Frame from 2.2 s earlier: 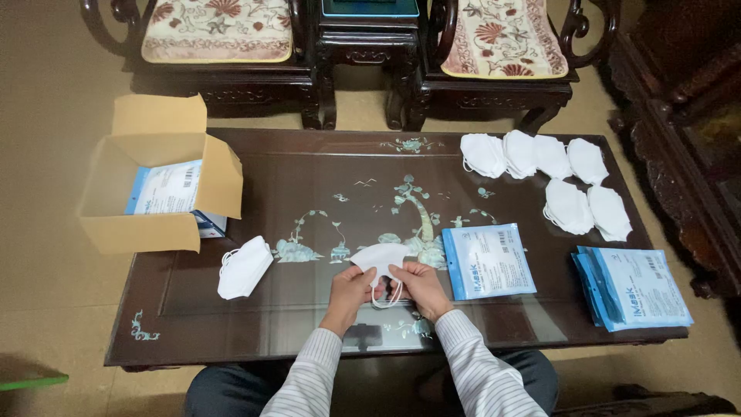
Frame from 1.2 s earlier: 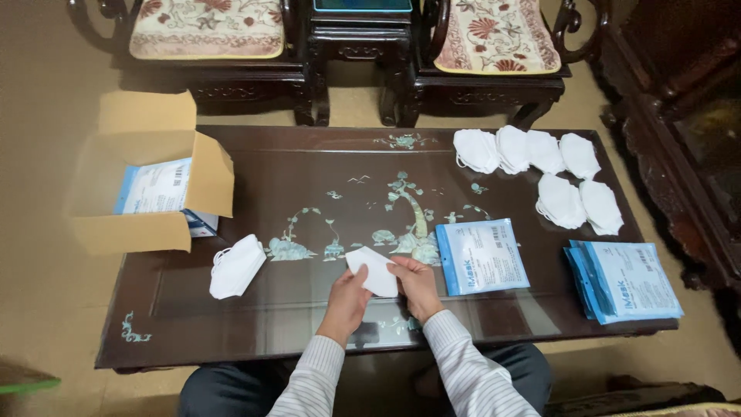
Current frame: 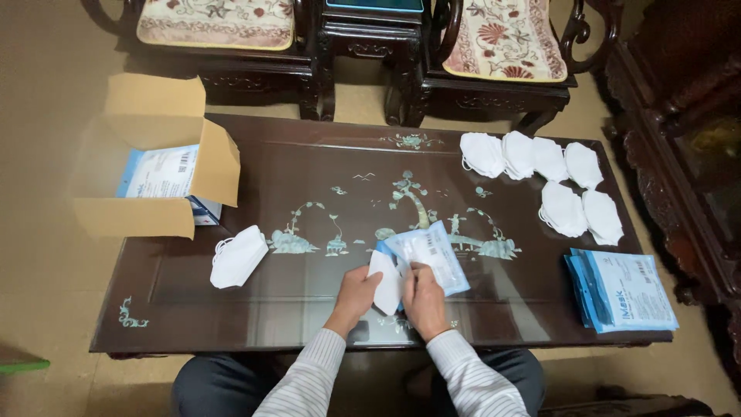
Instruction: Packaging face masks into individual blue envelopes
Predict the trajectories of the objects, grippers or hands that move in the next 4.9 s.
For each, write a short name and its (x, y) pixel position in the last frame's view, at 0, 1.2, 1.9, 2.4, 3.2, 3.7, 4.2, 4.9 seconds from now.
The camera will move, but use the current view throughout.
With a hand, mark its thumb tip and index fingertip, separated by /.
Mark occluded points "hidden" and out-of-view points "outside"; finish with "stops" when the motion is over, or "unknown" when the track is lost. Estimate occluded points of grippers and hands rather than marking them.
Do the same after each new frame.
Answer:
blue and white mask envelope: (424, 262) (400, 267) (400, 272) (460, 259) (490, 260) stops
white folded face mask: (239, 257) (239, 257) (239, 257) (239, 257) (237, 252) (240, 252) (335, 252) (367, 254)
left hand: (379, 276)/(380, 277) (394, 267)/(388, 269) (381, 272)/(376, 275) (344, 266)/(344, 257) (241, 260)/(223, 250) (239, 268)/(217, 258) (319, 260)/(316, 254) (363, 260)/(363, 265)
right hand: (410, 273)/(412, 275) (399, 271)/(408, 243) (390, 274)/(399, 247) (447, 259)/(459, 239) (478, 261)/(490, 243) (479, 262)/(490, 244) (440, 246)/(433, 238) (375, 262)/(376, 268)

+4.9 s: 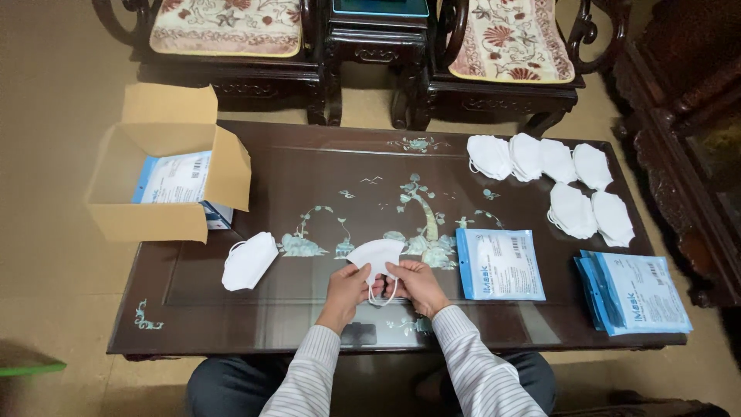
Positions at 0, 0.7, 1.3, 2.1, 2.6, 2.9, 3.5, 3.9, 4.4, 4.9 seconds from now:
blue and white mask envelope: (500, 264) (500, 264) (500, 264) (431, 261) (405, 272) (406, 272) (407, 271) (408, 271) (406, 272) (483, 262)
white folded face mask: (376, 257) (382, 279) (376, 269) (392, 282) (373, 278) hidden hidden hidden hidden hidden
left hand: (372, 264)/(372, 268) (369, 277)/(372, 271) (369, 262)/(370, 260) (387, 274)/(387, 273) (365, 255)/(378, 261) (398, 263)/(395, 262) (393, 270)/(392, 267) (393, 269)/(394, 276) (386, 270)/(382, 272) (349, 274)/(346, 263)
right hand: (384, 265)/(385, 272) (394, 269)/(388, 266) (459, 254)/(471, 242) (412, 273)/(416, 275) (406, 272)/(416, 246) (406, 274)/(417, 246) (406, 276)/(414, 247) (403, 279)/(411, 249) (395, 277)/(405, 250) (476, 264)/(485, 245)

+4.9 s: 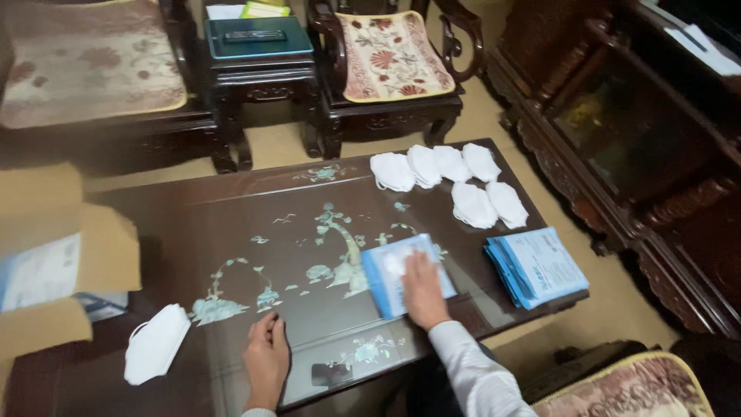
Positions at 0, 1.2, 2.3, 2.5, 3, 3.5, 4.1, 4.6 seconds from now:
blue and white mask envelope: (408, 276) (424, 274) (424, 274) (424, 274) (424, 274) (424, 274) (425, 273) (388, 284)
white folded face mask: (157, 344) (158, 343) (306, 294) (307, 295) (311, 323) (304, 310) (306, 313) (325, 316)
left hand: (279, 325)/(275, 315) (155, 364)/(116, 352) (303, 308)/(302, 310) (304, 308)/(305, 310) (305, 321)/(307, 317) (299, 306)/(299, 306) (299, 308)/(300, 305) (321, 308)/(321, 308)
right hand: (404, 278)/(407, 258) (419, 275)/(426, 255) (313, 309)/(315, 311) (314, 309)/(315, 311) (325, 299)/(314, 306) (322, 303)/(324, 298) (394, 287)/(410, 272) (377, 297)/(380, 294)

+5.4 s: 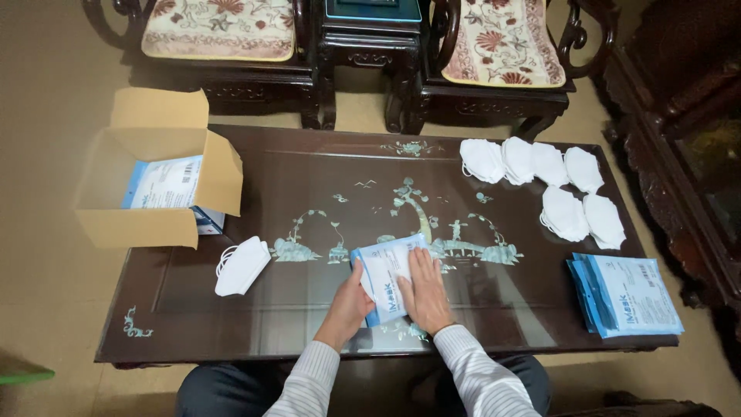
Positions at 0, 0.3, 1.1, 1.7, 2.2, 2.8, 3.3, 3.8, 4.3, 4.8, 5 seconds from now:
blue and white mask envelope: (398, 278) (397, 277) (397, 279) (399, 277) (480, 267) (496, 267) stops
white folded face mask: (242, 266) (242, 266) (242, 266) (242, 266) (242, 266) (244, 262) (243, 264) (306, 251) (374, 259) stops
left hand: (363, 254)/(384, 266) (401, 268)/(396, 273) (389, 274)/(384, 275) (364, 269)/(355, 265) (327, 278)/(332, 273) (241, 274)/(222, 267) (242, 282)/(221, 277) (290, 267)/(283, 261) (375, 270)/(370, 271) (371, 272)/(370, 274) (372, 275)/(372, 276)
right hand: (399, 278)/(411, 251) (398, 280)/(408, 252) (394, 283)/(401, 255) (388, 283)/(399, 254) (476, 269)/(480, 249) (493, 265)/(499, 247) (489, 267)/(498, 247) (514, 262)/(509, 252) (382, 264)/(383, 274) (381, 269)/(380, 274) (383, 272)/(382, 276)

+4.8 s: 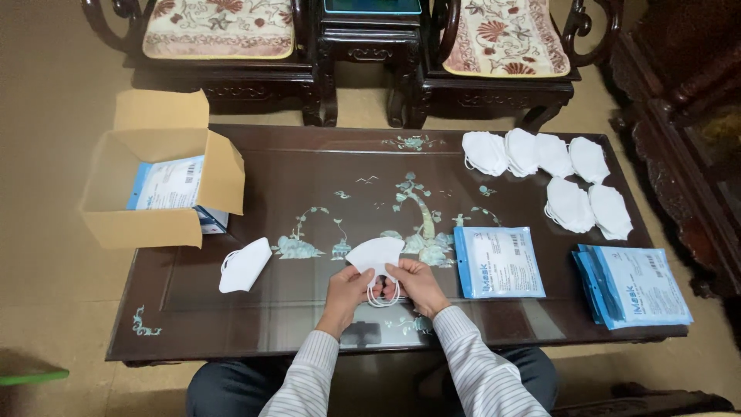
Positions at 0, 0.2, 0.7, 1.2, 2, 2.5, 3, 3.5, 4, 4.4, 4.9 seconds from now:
blue and white mask envelope: (499, 262) (499, 262) (499, 262) (499, 262) (445, 265) (393, 275) (393, 276) (394, 274) (395, 274) (398, 275) (465, 262)
white folded face mask: (376, 255) (377, 259) (373, 278) (371, 269) (388, 280) (358, 283) hidden hidden hidden hidden hidden
left hand: (374, 269)/(372, 271) (374, 272)/(374, 273) (340, 253)/(366, 250) (368, 263)/(369, 264) (383, 272)/(385, 272) (354, 275)/(360, 277) (389, 268)/(387, 269) (389, 268)/(382, 267) (382, 275)/(380, 281) (376, 271)/(360, 288) (332, 270)/(340, 268)
right hand: (383, 266)/(382, 271) (385, 269)/(384, 273) (388, 272)/(391, 263) (449, 252)/(454, 243) (432, 275)/(436, 270) (385, 274)/(396, 277) (397, 275)/(409, 247) (393, 280)/(399, 251) (388, 279)/(396, 251) (384, 279)/(393, 251) (450, 261)/(462, 240)

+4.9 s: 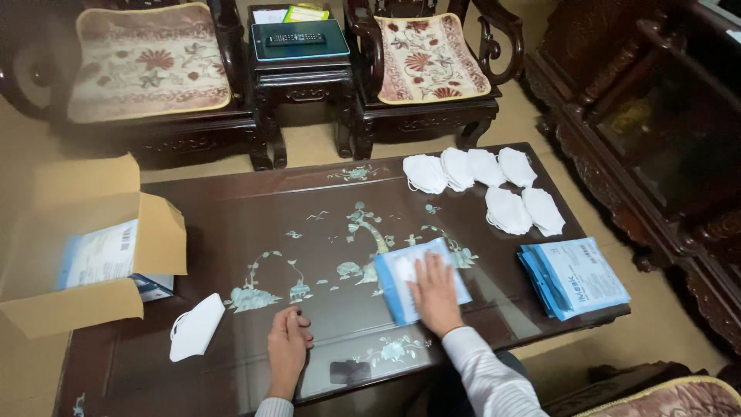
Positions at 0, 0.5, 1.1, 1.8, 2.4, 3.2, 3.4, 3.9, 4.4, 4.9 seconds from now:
blue and white mask envelope: (421, 281) (444, 276) (442, 277) (442, 277) (442, 277) (442, 277) (442, 277) (442, 277) (443, 276) (416, 280)
white folded face mask: (197, 328) (197, 328) (198, 324) (201, 323) (332, 308) (334, 294) (335, 299) (333, 309) (335, 310) (350, 313)
left hand: (292, 315)/(300, 311) (289, 312)/(290, 307) (197, 347)/(169, 335) (190, 345)/(185, 342) (319, 299)/(320, 299) (333, 307)/(334, 310) (334, 315)/(334, 311) (330, 298)/(330, 295) (330, 302)/(328, 301) (347, 304)/(345, 300)
right hand: (408, 284)/(416, 260) (434, 280)/(441, 258) (431, 281)/(441, 258) (428, 281)/(445, 258) (332, 303)/(334, 306) (343, 308)/(342, 311) (347, 312)/(344, 311) (347, 302)/(352, 296) (409, 288)/(427, 272) (406, 291)/(408, 283)

